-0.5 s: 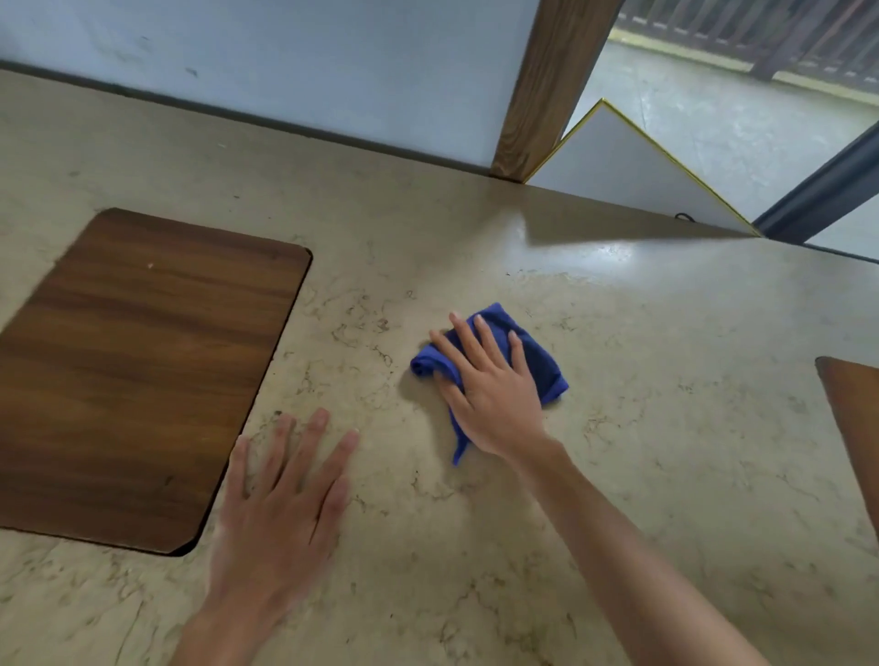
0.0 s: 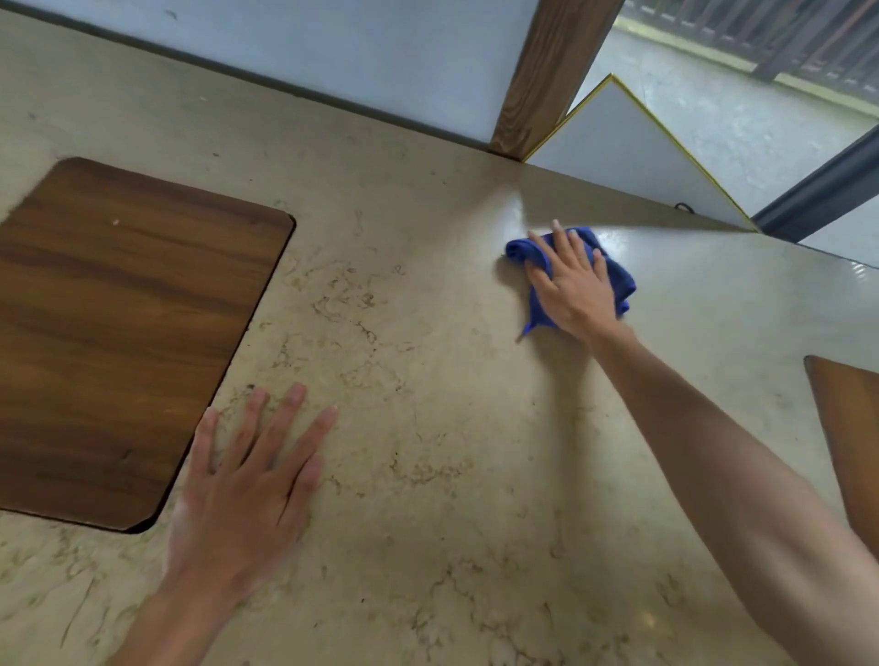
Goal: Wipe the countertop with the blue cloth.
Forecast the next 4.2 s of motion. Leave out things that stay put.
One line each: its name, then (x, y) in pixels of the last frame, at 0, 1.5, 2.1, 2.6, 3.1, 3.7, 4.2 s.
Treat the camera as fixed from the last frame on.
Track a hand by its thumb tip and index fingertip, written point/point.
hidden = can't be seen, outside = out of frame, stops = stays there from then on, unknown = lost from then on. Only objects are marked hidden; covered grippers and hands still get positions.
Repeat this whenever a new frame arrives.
blue cloth: (573, 275) (491, 410) (469, 517) (524, 503) (766, 556) (647, 572) (483, 590)
left hand: (309, 462)/(317, 408) (318, 472)/(331, 415) (313, 478)/(329, 422) (393, 469)/(409, 414) (405, 480)/(416, 428) (399, 484)/(410, 429) (366, 502)/(374, 439)
right hand: (532, 265)/(534, 235) (432, 417)/(437, 369) (416, 537)/(426, 473) (477, 517)/(490, 458) (720, 530)/(736, 486) (585, 545)/(606, 489) (414, 616)/(445, 538)

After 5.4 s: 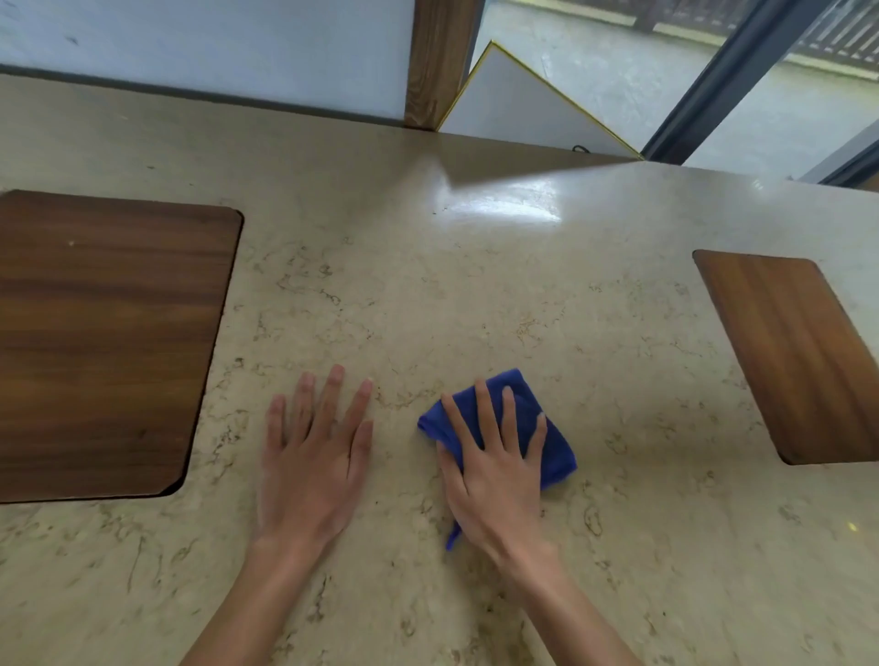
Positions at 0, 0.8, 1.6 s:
blue cloth: (499, 431) (609, 319) (499, 447)
right hand: (445, 443)/(454, 395) (574, 312)/(580, 284) (443, 429)/(468, 398)

